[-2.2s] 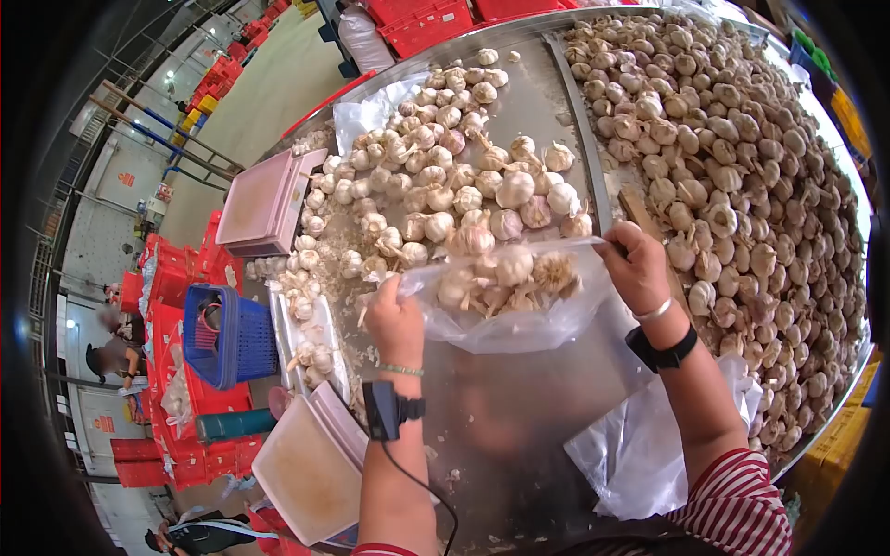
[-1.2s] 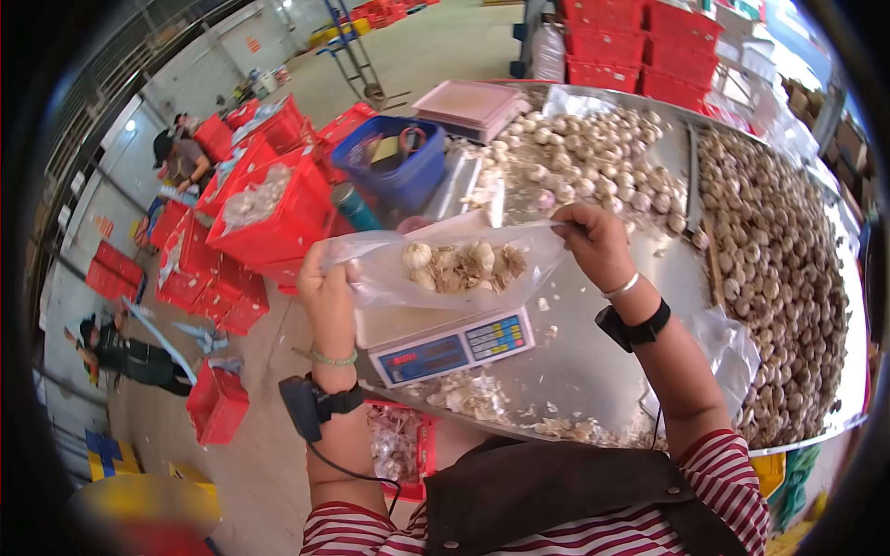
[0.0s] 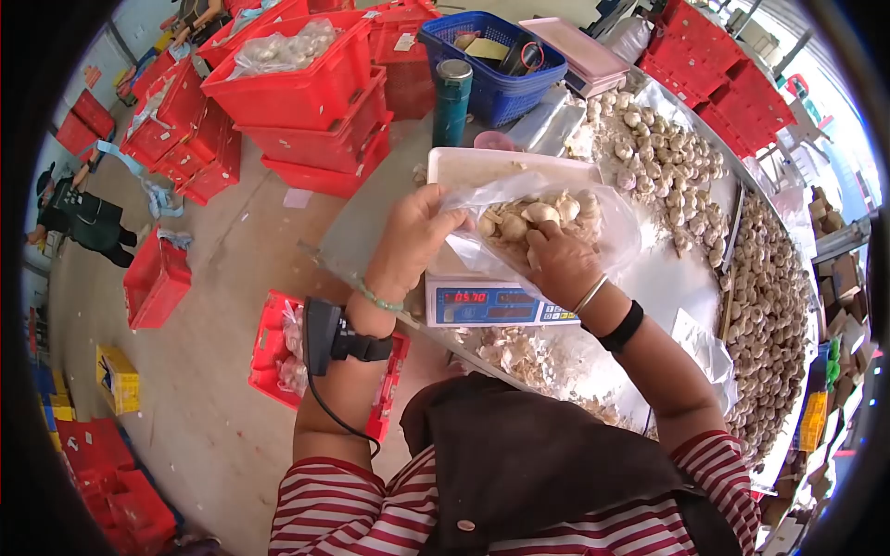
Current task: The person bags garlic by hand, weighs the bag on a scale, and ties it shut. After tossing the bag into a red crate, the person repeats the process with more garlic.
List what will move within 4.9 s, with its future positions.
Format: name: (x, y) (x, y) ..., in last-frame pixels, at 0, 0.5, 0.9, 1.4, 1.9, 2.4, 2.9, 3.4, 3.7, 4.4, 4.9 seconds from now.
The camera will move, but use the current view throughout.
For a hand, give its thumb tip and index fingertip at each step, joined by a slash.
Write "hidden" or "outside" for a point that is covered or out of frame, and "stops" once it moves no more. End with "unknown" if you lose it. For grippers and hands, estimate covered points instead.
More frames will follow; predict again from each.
clear plastic bag of garlic: (540, 225) (621, 220) (718, 371) (705, 397) (693, 381) (718, 379) (678, 376) (692, 408) (450, 405) hidden hidden
left hand: (465, 208)/(470, 206) (516, 113)/(512, 143) (703, 293)/(709, 285) (707, 372)/(706, 378) (678, 344)/(670, 356) (722, 369)/(721, 359) (664, 343)/(661, 348) (664, 392)/(659, 384) (422, 417)/(417, 405) (577, 423)/(570, 419) (713, 391)/(722, 373)
right hand: (529, 263)/(534, 242) (694, 297)/(700, 290) (770, 335)/(772, 336) (709, 394)/(732, 369) (717, 379)/(716, 356) (720, 388)/(735, 347) (710, 373)/(708, 365) (745, 376)/(744, 352) (686, 376)/(702, 367) (710, 392)/(712, 383) (733, 401)/(731, 398)

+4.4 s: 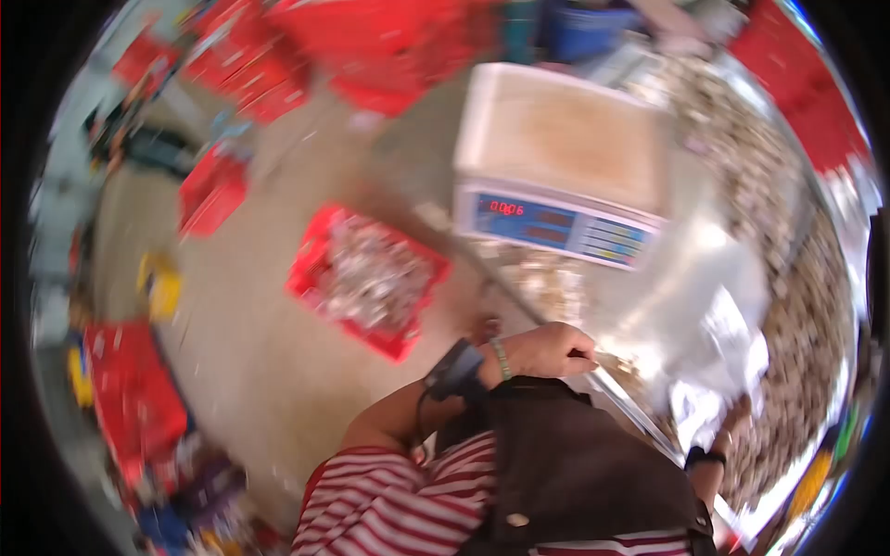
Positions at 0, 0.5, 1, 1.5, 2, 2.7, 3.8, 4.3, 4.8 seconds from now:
clear plastic bag of garlic: hidden (746, 396) (805, 437) (744, 292) (736, 272) (773, 257) (725, 235) (779, 359) (752, 387)
pinkish garlic bulb: (779, 285) (779, 285) (779, 285) (792, 290) (796, 272) hidden hidden hidden hidden
left hand: (590, 367)/(584, 361) (741, 393)/(754, 376) (768, 386)/(760, 374) (746, 279)/(742, 273) (739, 249)/(735, 243) (750, 201)/(738, 196) (728, 196)/(725, 187) (741, 322)/(747, 313) (765, 356)/(764, 341)
right hand: (736, 399)/(741, 390) (757, 414)/(755, 410) (799, 457)/(804, 443) (783, 294)/(787, 291) (767, 292)/(758, 298) (789, 284)/(792, 291) (741, 220)/(737, 217) (803, 389)/(802, 381) (761, 394)/(768, 394)

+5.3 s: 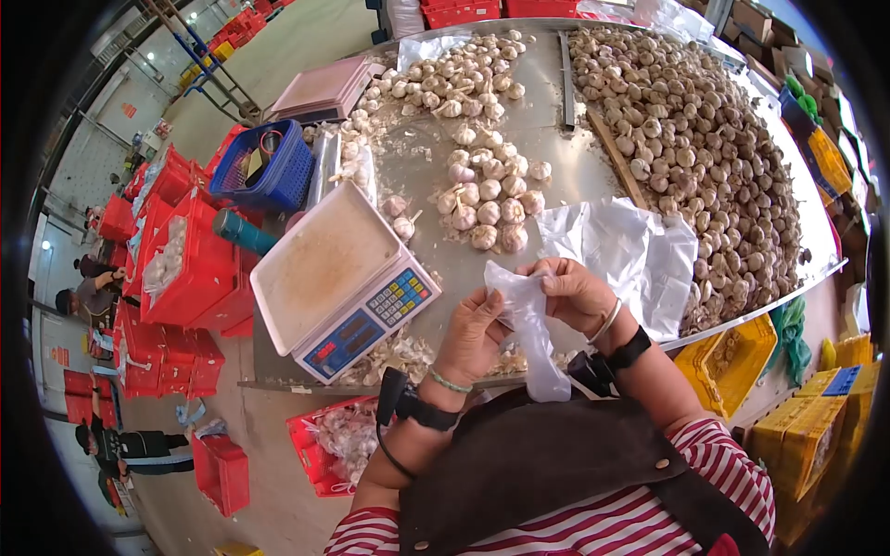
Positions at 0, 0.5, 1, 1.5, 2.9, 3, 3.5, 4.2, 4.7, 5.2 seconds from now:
clear plastic bag of garlic: (528, 322) (545, 311) (547, 321) (531, 255) (529, 228) (495, 222) (279, 279) (280, 291) (263, 299) (287, 289)
left hand: (502, 296)/(514, 292) (512, 315)/(516, 286) (487, 308)/(491, 315) (460, 248)/(455, 260) (425, 226)/(429, 225) (362, 218)/(365, 215) (216, 310)/(216, 303) (230, 325)/(222, 311) (235, 324)/(229, 314) (237, 330)/(229, 318)
right hand: (534, 297)/(545, 290) (591, 294)/(580, 286) (606, 284)/(601, 282) (556, 196)/(561, 193) (588, 176)/(585, 175) (570, 152)/(565, 153) (361, 201)/(361, 201) (313, 271)/(294, 268) (421, 277)/(407, 261) (322, 261)/(319, 257)

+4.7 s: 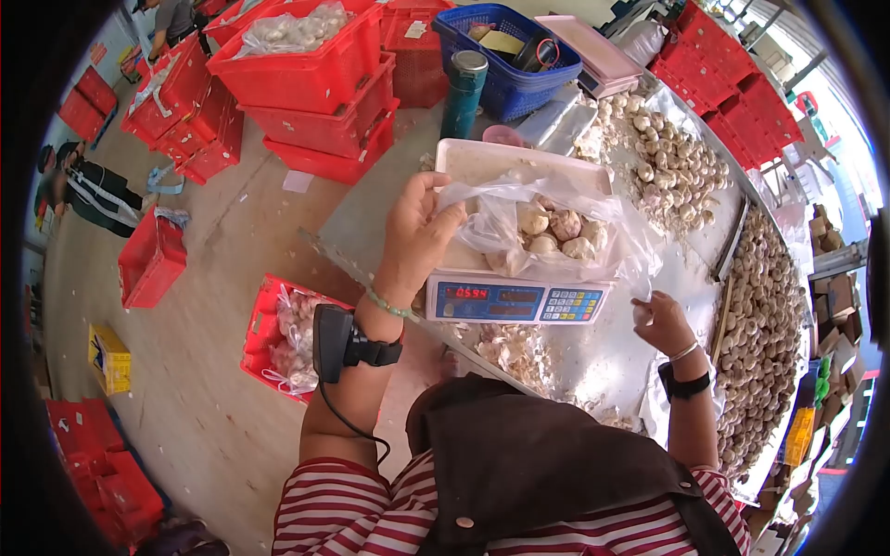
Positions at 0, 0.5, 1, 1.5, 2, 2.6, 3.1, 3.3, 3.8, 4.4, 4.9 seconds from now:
clear plastic bag of garlic: (549, 227) (552, 231) (570, 233) (561, 236) (551, 232) (567, 237) (747, 376) (698, 415) (685, 420) (663, 408) (664, 415)
garlic bulb: hidden hidden hidden hidden (586, 246) (679, 279) (739, 306) (757, 315) (757, 315) (757, 315) hidden
left hand: (462, 204)/(454, 180) (495, 229)/(490, 201) (481, 216)/(468, 192) (487, 222)/(477, 198) (474, 226)/(466, 202) (504, 199)/(507, 216) (730, 301)/(739, 275) (698, 369)/(696, 365) (678, 379)/(678, 388) (646, 382)/(643, 391) (675, 389)/(674, 388)
right hand: (637, 325)/(637, 303) (572, 228)/(566, 218) (635, 316)/(637, 298) (621, 254)/(618, 236) (609, 269)/(607, 229) (641, 262)/(625, 240) (783, 349)/(787, 346) (725, 398)/(731, 372) (702, 431)/(712, 418) (695, 407)/(698, 389) (704, 417)/(709, 394)

